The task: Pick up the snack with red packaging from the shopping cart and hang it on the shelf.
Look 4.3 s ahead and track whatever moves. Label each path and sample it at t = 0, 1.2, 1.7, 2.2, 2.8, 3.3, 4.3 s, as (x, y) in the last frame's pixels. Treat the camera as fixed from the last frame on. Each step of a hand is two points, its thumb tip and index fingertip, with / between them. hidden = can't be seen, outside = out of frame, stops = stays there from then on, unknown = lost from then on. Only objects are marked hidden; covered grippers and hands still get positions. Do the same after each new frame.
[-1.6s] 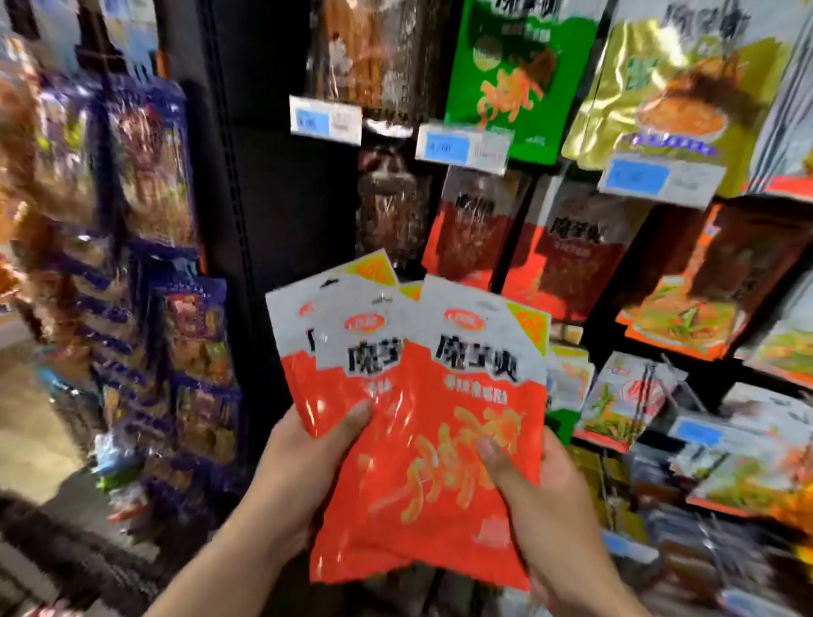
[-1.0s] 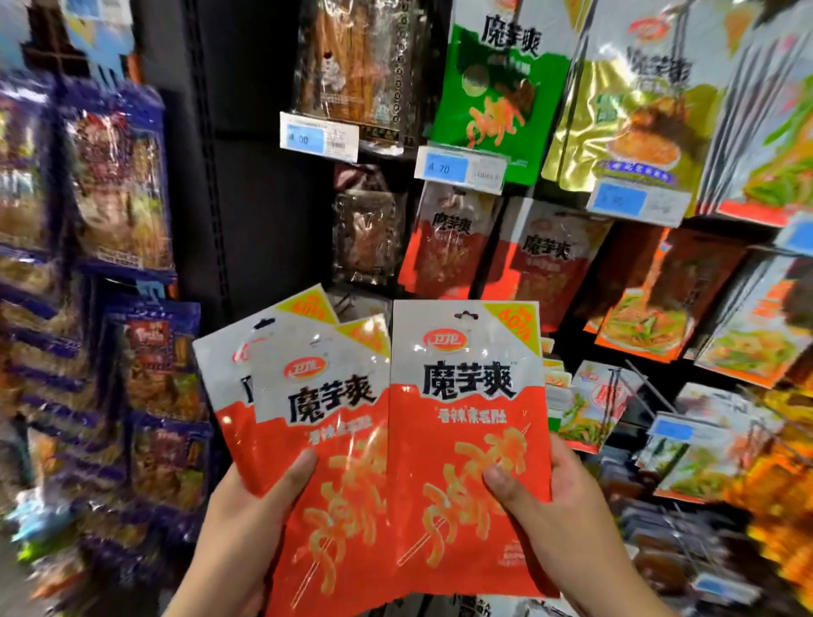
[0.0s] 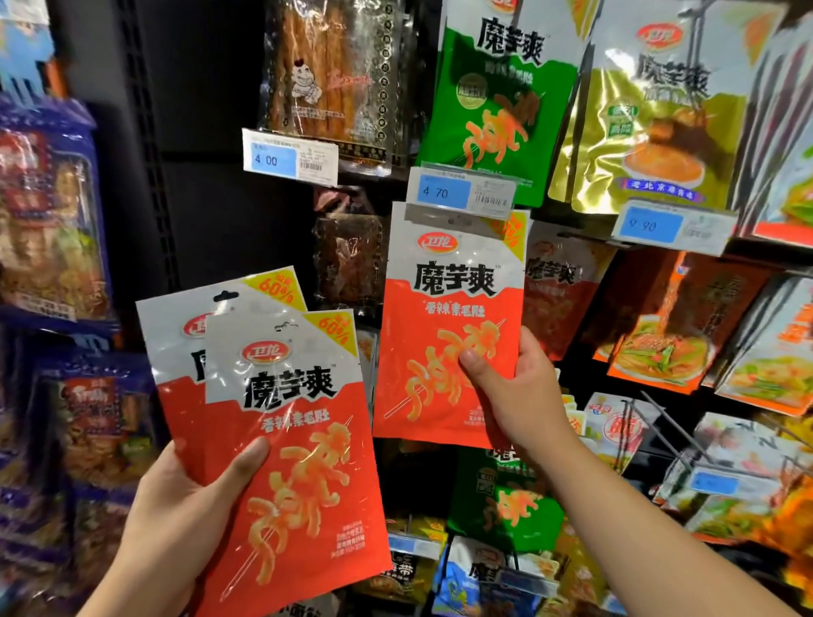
red konjac snack packet: (450, 326) hidden hidden (459, 259) (459, 259) (459, 259) hidden
red konjac snack packet: (295, 461) hidden hidden (416, 387) (431, 449) (448, 392) (425, 319)
red konjac snack packet: (180, 388) hidden hidden (291, 352) (299, 396) (309, 417) (289, 407)
red konjac snack packet: hidden hidden hidden hidden hidden (368, 544) (338, 518)

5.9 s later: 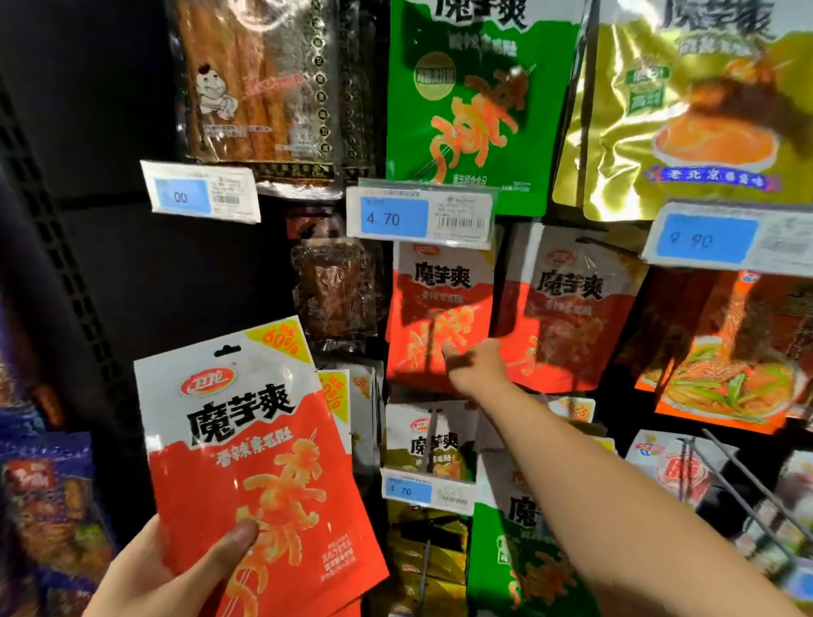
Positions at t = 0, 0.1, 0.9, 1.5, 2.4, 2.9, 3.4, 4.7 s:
red konjac snack packet: hidden (436, 311) (403, 338) (403, 338) hidden hidden hidden hidden
red konjac snack packet: hidden (267, 468) (365, 515) (419, 534) (390, 420) (397, 378) (429, 330) (422, 248)
red konjac snack packet: hidden (341, 399) outside (281, 512) (269, 459) (279, 461) (262, 455) (396, 409)

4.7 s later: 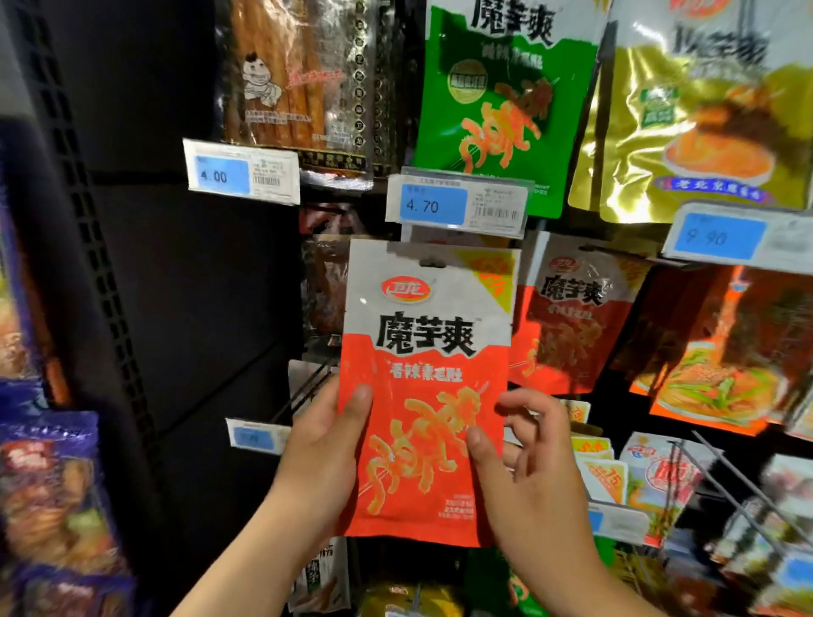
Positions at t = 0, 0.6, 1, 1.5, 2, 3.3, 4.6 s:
red konjac snack packet: (423, 392) (436, 365) (437, 361) (441, 342) (444, 317) hidden hidden
left hand: (371, 376)/(386, 374) (382, 346)/(405, 342) (377, 344)/(402, 338) (395, 335)/(410, 341) (410, 307)/(398, 344) unknown
right hand: (472, 429)/(497, 404) (476, 398)/(490, 366) (478, 400)/(495, 372) (477, 376)/(488, 349) (478, 343)/(482, 311) unknown

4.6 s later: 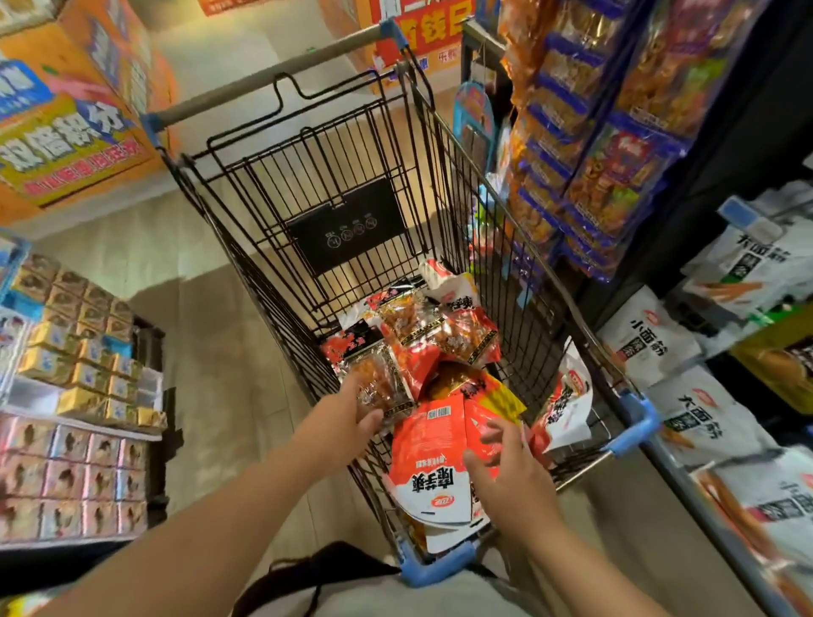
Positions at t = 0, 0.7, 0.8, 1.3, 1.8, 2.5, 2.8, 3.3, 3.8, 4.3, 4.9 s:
wide red snack packet with green seal: hidden hidden hidden hidden hidden hidden hidden hidden hidden (518, 603) (598, 523)
red konjac snack packet: (429, 458) (429, 458) (429, 458) (429, 458) (429, 458) (429, 458) (429, 458) (429, 458) (508, 518) (483, 528) (526, 430)
left hand: (383, 407)/(369, 371) (347, 338)/(356, 314) (352, 345)/(360, 318) (370, 385)/(383, 351) (396, 403)/(413, 371) (392, 356)/(402, 326) (429, 382)/(450, 359) (488, 521)/(534, 503) (525, 511)/(527, 493) (493, 529)/(498, 511) (541, 411)/(533, 411)
right hand: (464, 447)/(485, 422) (417, 450)/(438, 423) (422, 454)/(454, 429) (451, 487)/(495, 469) (504, 529)/(557, 516) (535, 535)/(581, 528) (540, 539)/(583, 541) (553, 584)/(590, 593) (563, 598)/(591, 602) (563, 601)/(588, 602) (533, 533)/(581, 566)

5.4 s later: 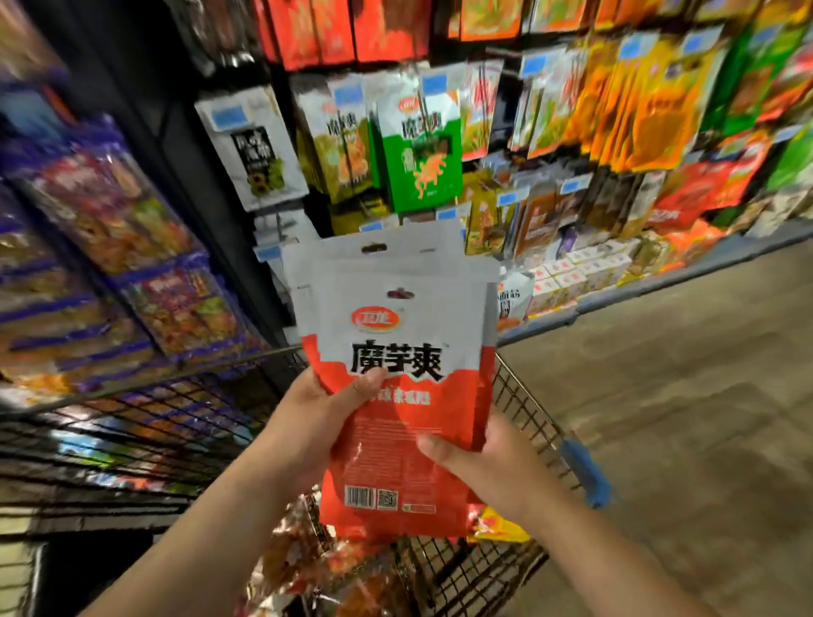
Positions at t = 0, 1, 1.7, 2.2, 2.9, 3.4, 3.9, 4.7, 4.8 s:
wide red snack packet with green seal: (381, 244) (324, 206) (345, 285) (490, 237) (709, 105) (617, 105) (612, 39) (555, 25) (524, 17)
wide red snack packet with green seal: (300, 299) (339, 216) (194, 283) (354, 239) (593, 133) (524, 134) (543, 68) (478, 45) (449, 31)
red konjac snack packet: (400, 401) (356, 220) hidden hidden hidden hidden hidden hidden hidden
left hand: (389, 373)/(388, 360) (403, 318)/(392, 260) (321, 336)/(335, 327) (396, 237)/(412, 253) (624, 78)/(569, 116) (540, 85)/(519, 112) (574, 51)/(528, 69) (491, 28)/(460, 44) (463, 17)/(436, 33)
right hand: (418, 438)/(426, 402) (348, 344)/(371, 288) (386, 281)/(413, 260) (539, 238)/(543, 215) (748, 97)/(739, 76) (655, 84)/(631, 85) (644, 30)/(619, 38) (574, 13)/(557, 15) (549, 7)/(533, 9)

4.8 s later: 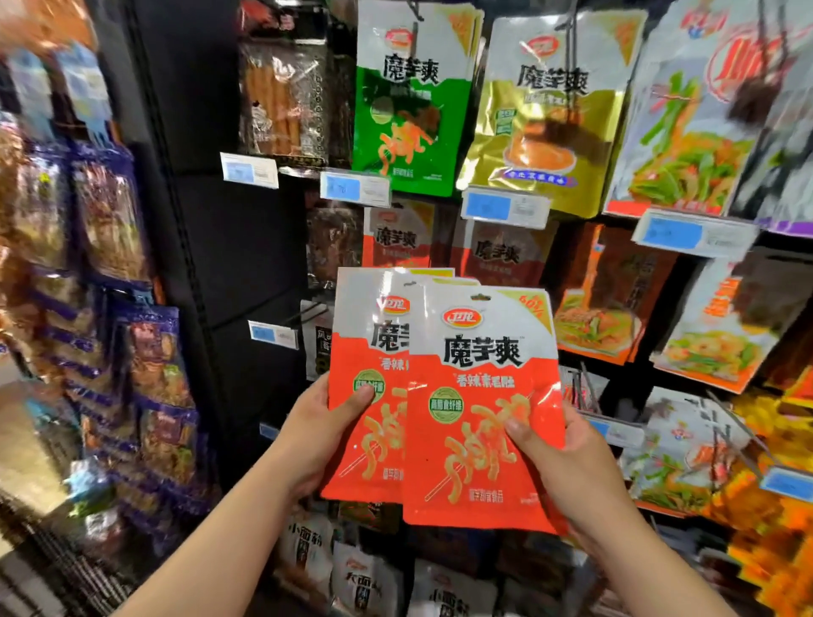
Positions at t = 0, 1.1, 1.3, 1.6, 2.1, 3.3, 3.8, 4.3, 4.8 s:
wide red snack packet with green seal: (483, 407) (495, 362) (496, 362) (478, 376) (427, 383) (459, 351) (426, 344) (433, 322) (346, 325)
wide red snack packet with green seal: (371, 385) (363, 347) (366, 352) (372, 356) (357, 353) (388, 331) (392, 240) (305, 310) (313, 317)
red konjac snack packet: hidden (381, 248) (381, 253) (311, 326) (330, 326) (282, 336) (343, 357) (374, 346) (404, 333)
left hand: (376, 384)/(373, 375) (336, 350)/(333, 340) (343, 356)/(337, 346) (357, 367)/(342, 354) (371, 368)/(366, 360) (256, 335)/(278, 340) (316, 354)/(332, 361) (364, 346)/(362, 356) (358, 347)/(335, 328)
right hand: (507, 417)/(514, 398) (510, 380)/(525, 359) (514, 386)/(529, 363) (495, 399)/(510, 375) (447, 400)/(460, 378) (469, 370)/(480, 351) (401, 358)/(415, 336) (393, 350)/(404, 332) (413, 341)/(425, 322)

